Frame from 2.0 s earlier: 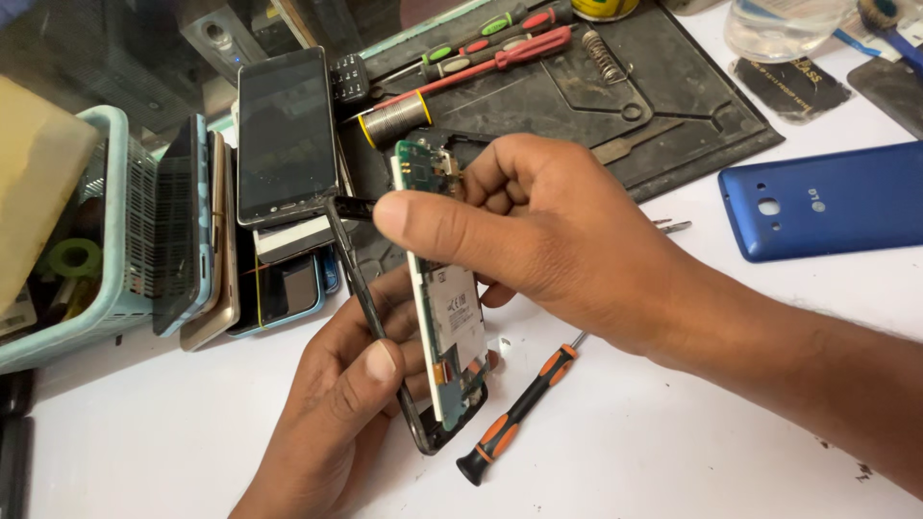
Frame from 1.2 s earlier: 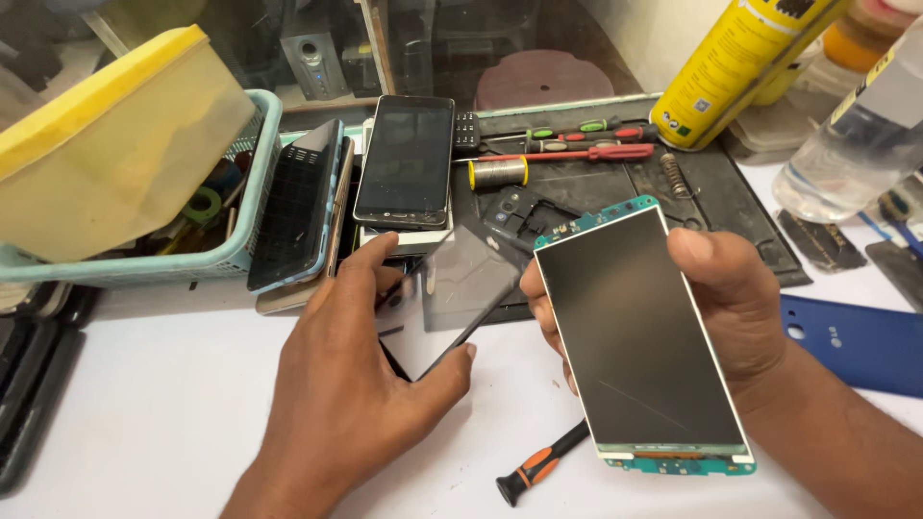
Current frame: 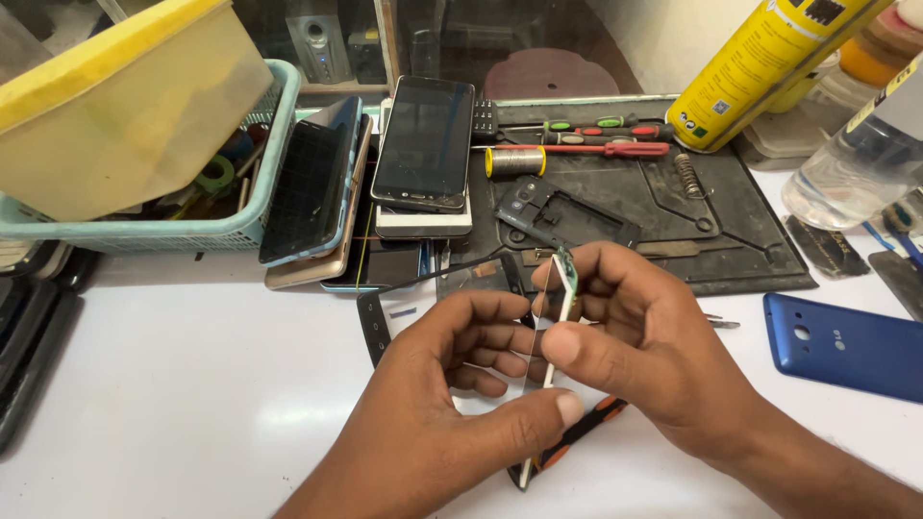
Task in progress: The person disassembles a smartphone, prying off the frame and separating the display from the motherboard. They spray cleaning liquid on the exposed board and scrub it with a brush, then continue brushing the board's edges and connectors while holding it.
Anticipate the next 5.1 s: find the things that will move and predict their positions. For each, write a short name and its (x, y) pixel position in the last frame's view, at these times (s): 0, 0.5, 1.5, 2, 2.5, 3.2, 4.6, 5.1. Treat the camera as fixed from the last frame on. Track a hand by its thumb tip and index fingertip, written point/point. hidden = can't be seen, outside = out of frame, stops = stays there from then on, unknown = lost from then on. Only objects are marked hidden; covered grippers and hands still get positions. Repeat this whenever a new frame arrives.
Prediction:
white-backed LCD panel: (549, 346) (489, 354) (515, 408) hidden hidden hidden (557, 352) (564, 342)
green phone motherboard: (562, 324) (522, 357) (569, 415) (570, 369) (586, 361) (587, 366) (548, 345) (551, 339)
orange and black screwdriver: (591, 420) (589, 462) (723, 345) stops
left hand: (558, 415)/(532, 327) (496, 374)/(511, 284) (543, 459)/(610, 350) (518, 345)/(539, 342) (526, 432)/(546, 355) (518, 427)/(548, 359) (577, 394)/(540, 310) (588, 392)/(539, 295)
right hand: (575, 346)/(554, 295) (621, 498)/(583, 444) (651, 364)/(599, 359) (644, 325)/(629, 354) (662, 326)/(635, 341) (663, 323)/(630, 335) (638, 399)/(599, 350) (606, 439)/(578, 360)

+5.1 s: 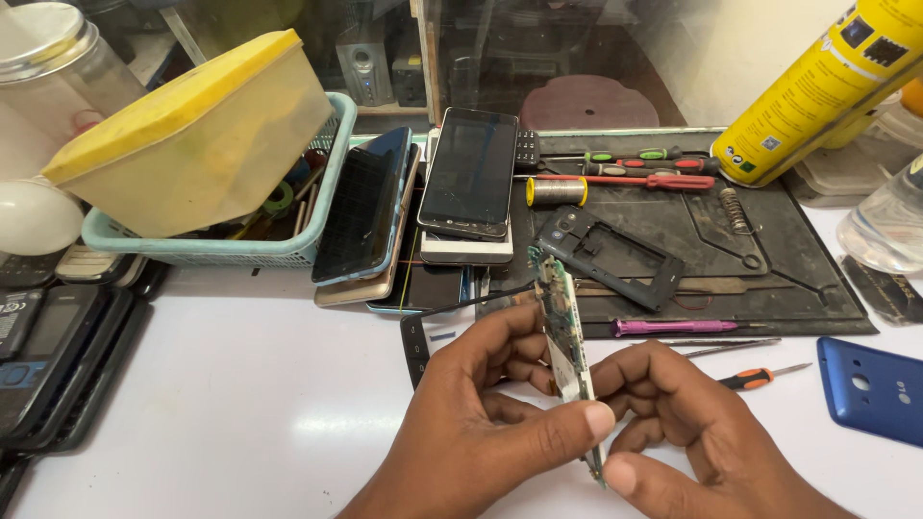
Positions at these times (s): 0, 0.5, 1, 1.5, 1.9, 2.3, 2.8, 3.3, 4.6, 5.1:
white-backed LCD panel: (583, 368) (594, 371) (645, 356) (606, 393) (595, 355) hidden hidden hidden hidden hidden
green phone motherboard: (570, 363) (580, 372) (606, 369) (580, 391) (564, 369) (588, 467) (610, 395) (626, 444) (628, 465) (622, 454)
left hand: (599, 414)/(560, 320) (604, 434)/(573, 331) (584, 393)/(557, 314) (574, 372)/(529, 289) (548, 346)/(511, 328) (558, 377)/(538, 365) (588, 469)/(563, 325) outside/(596, 383) (564, 509)/(609, 413) (565, 483)/(600, 391)
right hand: (620, 467)/(597, 388) (629, 463)/(611, 382) (684, 436)/(606, 380) (657, 476)/(590, 393) (649, 402)/(620, 385) (627, 413)/(615, 399) (662, 341)/(630, 336) (635, 407)/(629, 389) (650, 417)/(647, 414) (644, 409)/(632, 399)

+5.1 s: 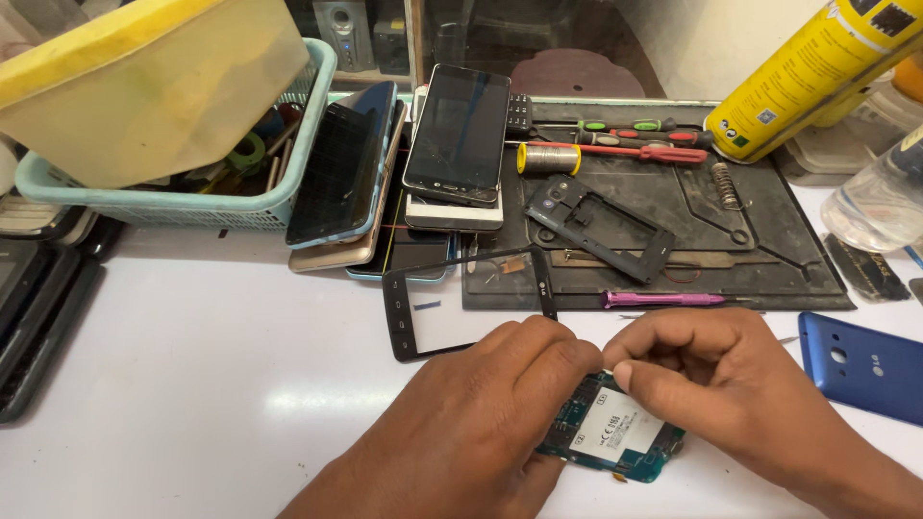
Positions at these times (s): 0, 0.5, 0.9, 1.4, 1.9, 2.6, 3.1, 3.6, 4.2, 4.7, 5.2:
white-backed LCD panel: hidden hidden hidden (632, 373) (622, 354) (613, 326) (589, 348) (575, 344) (590, 330) (588, 334) (579, 333)
green phone motherboard: (603, 424) (611, 431) (622, 436) (630, 410) (622, 395) (606, 345) (587, 368) (562, 350) (583, 367) stops
left hand: (547, 452)/(587, 360) (549, 436)/(593, 375) (567, 437)/(613, 380) (576, 421)/(619, 357) (559, 414)/(599, 343) (561, 318)/(522, 280) (572, 344)/(551, 288) (557, 355)/(529, 278) (557, 363)/(543, 285) (557, 368)/(545, 288) (551, 360)/(555, 336)
right hand: (624, 380)/(612, 371) (629, 390)/(628, 383) (635, 393)/(629, 390) (658, 351)/(581, 390) (651, 335)/(587, 391) (653, 351)/(608, 326) (633, 381)/(595, 340) (630, 395)/(598, 335) (652, 367)/(598, 328) (646, 373)/(601, 330) (630, 372)/(594, 328)

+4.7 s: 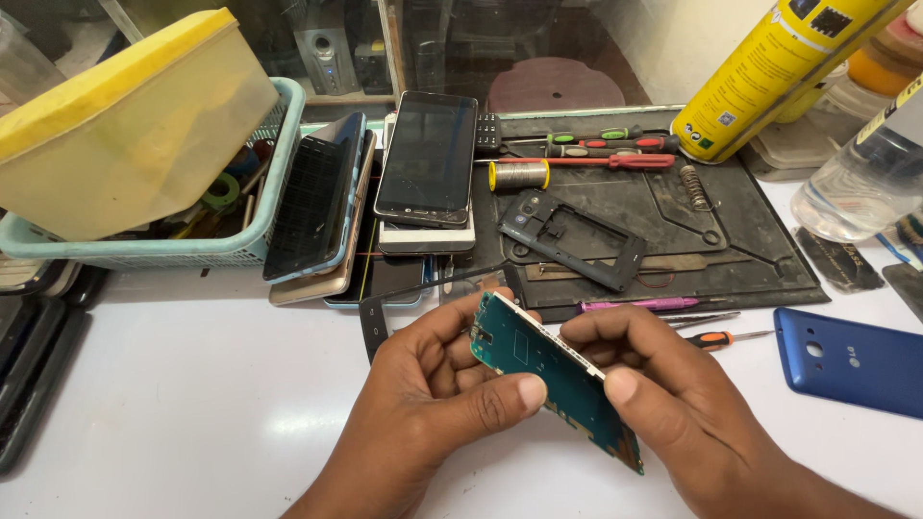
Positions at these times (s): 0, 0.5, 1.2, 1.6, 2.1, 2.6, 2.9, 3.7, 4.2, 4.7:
white-backed LCD panel: (562, 346) (557, 345) (566, 329) (636, 272) (640, 271) (623, 274) (612, 283) (543, 343) (549, 350) (540, 365)
green phone motherboard: (555, 381) (550, 380) (532, 377) (538, 371) (544, 418) (523, 421) (528, 422) (551, 491) stops
left hand: (528, 384)/(519, 303) (525, 375)/(533, 349) (516, 390)/(530, 329) (500, 384)/(520, 333) (499, 437)/(530, 387) (490, 402)/(462, 363) (500, 403)/(463, 352) (494, 331)/(496, 365) (498, 328)/(493, 376) (534, 368)/(512, 318)
right hand: (620, 381)/(579, 339) (607, 381)/(573, 337) (601, 394)/(586, 320) (702, 270)/(609, 269) (705, 251)/(599, 260) (702, 259)/(591, 262) (694, 270)/(583, 276) (612, 364)/(614, 293) (620, 375)/(613, 364) (606, 400)/(610, 400)

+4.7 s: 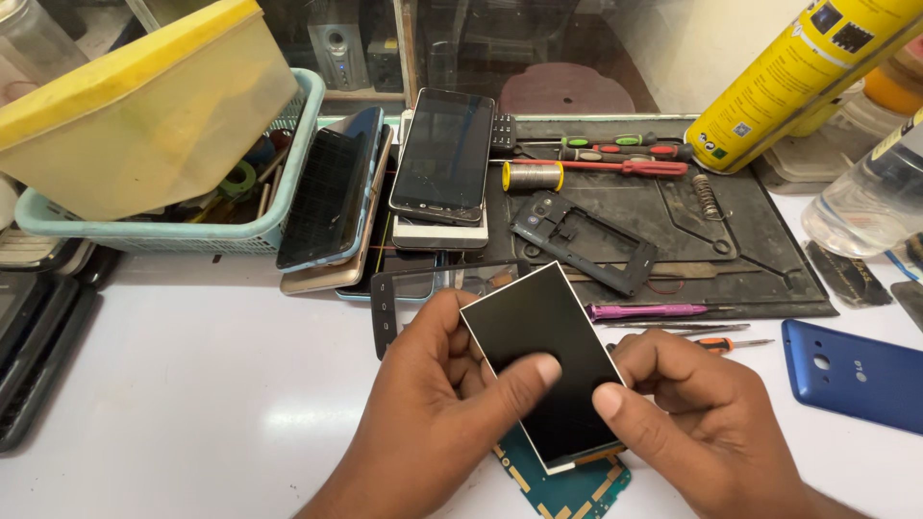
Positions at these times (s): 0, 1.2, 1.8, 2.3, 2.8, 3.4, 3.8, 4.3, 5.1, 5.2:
white-backed LCD panel: (548, 366) (488, 355) (486, 366) (493, 370) (491, 373) (491, 374) (498, 376) (529, 377) (538, 336) (540, 335)
left hand: (544, 368)/(523, 318) (485, 421)/(512, 280) (469, 466)/(504, 287) (464, 464)/(507, 291) (463, 467)/(503, 295) (471, 467)/(504, 295) (470, 469)/(511, 298) (497, 469)/(543, 306) (500, 329)/(527, 315) (485, 311)/(517, 309)
right hand: (612, 404)/(615, 404) (599, 441)/(585, 416) (619, 407)/(594, 358) (630, 407)/(614, 432) (619, 402)/(602, 426) (628, 394)/(578, 395) (627, 430)/(578, 391) (618, 417)/(581, 373) (606, 382)/(581, 360) (607, 378)/(582, 358)

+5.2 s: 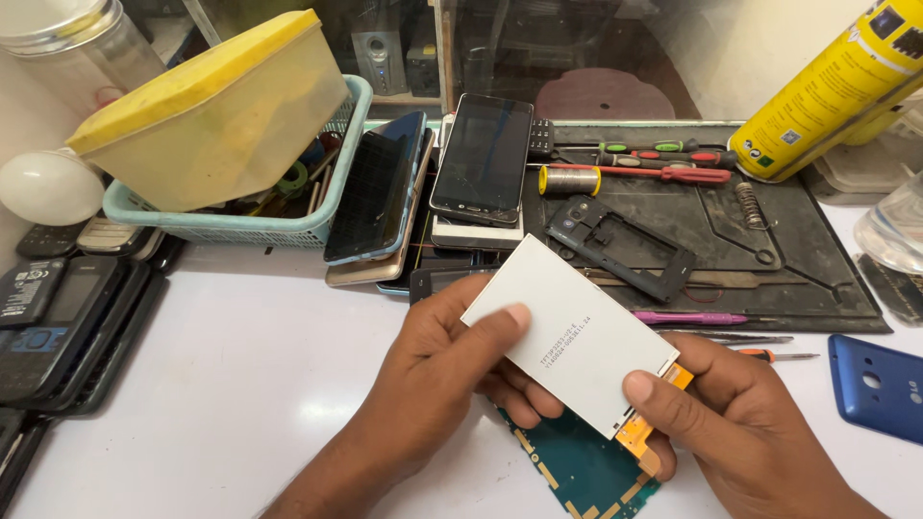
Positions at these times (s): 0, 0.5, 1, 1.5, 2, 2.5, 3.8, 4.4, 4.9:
white-backed LCD panel: (571, 337) (578, 326) (579, 342) (530, 330) (559, 377) (577, 344) (486, 262) (431, 291) (430, 302)
green phone motherboard: (577, 458) (577, 458) (577, 458) (577, 458) (577, 458) (577, 458) (572, 427) (601, 377) (614, 379)
left hand: (519, 310)/(550, 311) (541, 341)/(536, 305) (522, 301)/(522, 273) (506, 307)/(501, 283) (514, 300)/(533, 327) (510, 301)/(527, 306) (412, 245)/(431, 222) (365, 248)/(378, 207) (374, 242)/(384, 201)
right hand: (639, 385)/(613, 364) (639, 377)/(623, 363) (642, 393)/(643, 357) (639, 404)/(663, 306) (650, 385)/(638, 389) (672, 347)/(646, 356) (608, 458)/(626, 354) (716, 351)/(595, 356) (699, 349)/(588, 370)

